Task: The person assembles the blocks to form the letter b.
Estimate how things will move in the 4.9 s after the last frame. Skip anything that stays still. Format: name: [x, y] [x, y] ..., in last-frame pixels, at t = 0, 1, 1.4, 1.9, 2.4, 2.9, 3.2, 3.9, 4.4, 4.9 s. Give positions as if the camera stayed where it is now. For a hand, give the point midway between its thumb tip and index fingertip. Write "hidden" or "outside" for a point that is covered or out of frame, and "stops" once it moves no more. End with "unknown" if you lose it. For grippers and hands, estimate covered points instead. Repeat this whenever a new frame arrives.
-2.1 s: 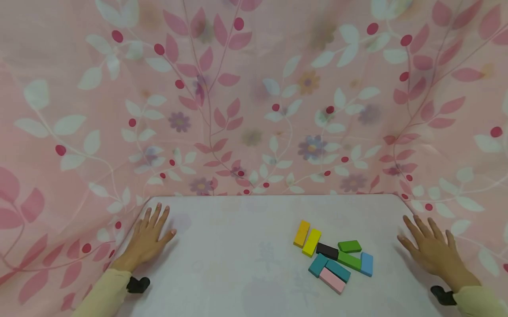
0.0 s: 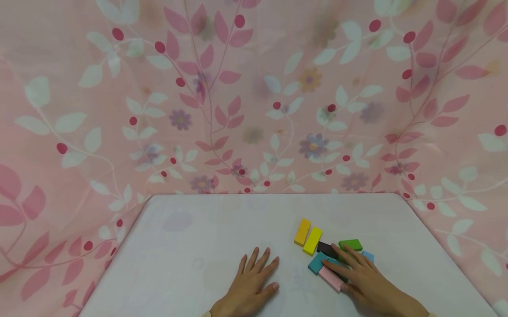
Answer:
pink block: [330, 278] [319, 286] [307, 291] [294, 293] [283, 295] [272, 302] stops
left hand: [277, 272] [281, 280] [282, 282] [282, 287] [271, 281] [262, 275] [261, 274] [261, 281] [260, 285] [261, 289]
right hand: [330, 278] [316, 290] [305, 295] [290, 297] [280, 301] [269, 305] [267, 309] [309, 272] [324, 269] [325, 269]

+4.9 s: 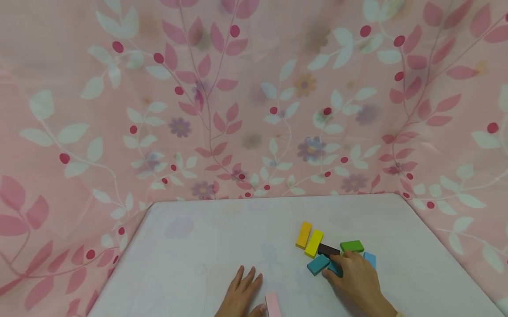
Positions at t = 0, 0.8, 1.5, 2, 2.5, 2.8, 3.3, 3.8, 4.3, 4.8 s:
teal block: [318, 264] [314, 262] [311, 269] [304, 274] [293, 274] [287, 276] [275, 279] [271, 281] stops
teal block: [335, 268] [335, 268] [322, 265] [315, 263] [311, 262] [311, 263] [315, 265] stops
left hand: [263, 292] [273, 307] [272, 308] [270, 309] [271, 311] stops
right hand: [327, 271] [318, 272] [314, 278] [306, 282] [295, 279] [289, 280] [276, 283] [272, 283] stops

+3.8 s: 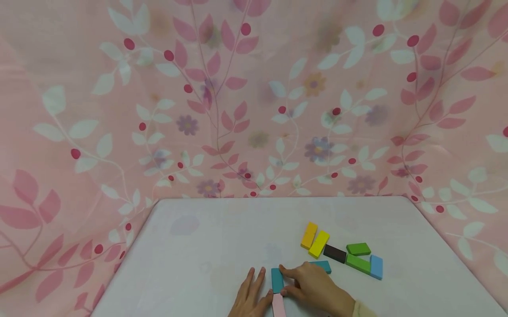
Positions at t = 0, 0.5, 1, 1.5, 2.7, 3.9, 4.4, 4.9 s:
left hand: [278, 312] [278, 313] [277, 313] [277, 312] [276, 311] [281, 301] stops
right hand: [277, 283] [277, 282] [275, 282] [274, 282] [271, 289] [288, 274] [286, 283] [278, 286]

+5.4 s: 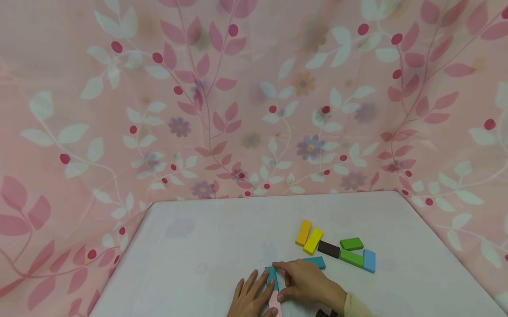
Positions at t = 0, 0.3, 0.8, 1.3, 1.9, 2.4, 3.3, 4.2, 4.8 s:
orange block: [303, 232] [303, 232] [303, 232] [302, 232] [299, 231] [286, 231] [270, 242] [264, 251] [265, 251]
right hand: [273, 285] [282, 260] [307, 233] [302, 237] [299, 237] [285, 236] [269, 244] [263, 254] [265, 253]

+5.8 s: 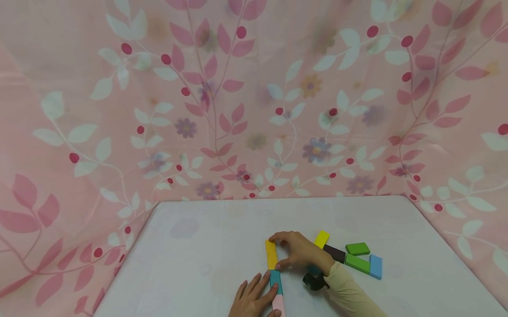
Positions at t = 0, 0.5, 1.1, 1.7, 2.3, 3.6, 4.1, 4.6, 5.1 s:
yellow block: [321, 240] [321, 240] [321, 240] [321, 240] [321, 240] [319, 244] [315, 235] [313, 229] [312, 227]
right hand: [270, 255] [270, 255] [270, 255] [269, 256] [269, 256] [320, 239] [318, 234] [315, 230] [313, 229]

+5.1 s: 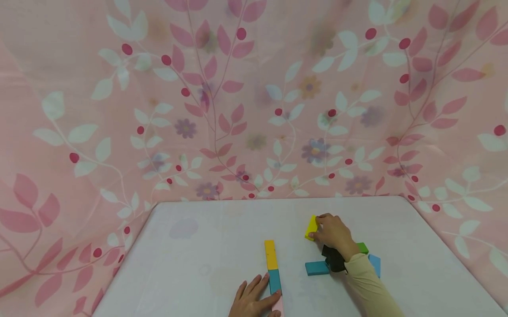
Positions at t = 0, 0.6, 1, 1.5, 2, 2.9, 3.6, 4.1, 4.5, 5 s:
yellow block: [311, 227] [305, 223] [298, 221] [285, 220] [274, 224] [269, 225] stops
right hand: [312, 229] [305, 225] [298, 222] [284, 222] [272, 224] [268, 226] stops

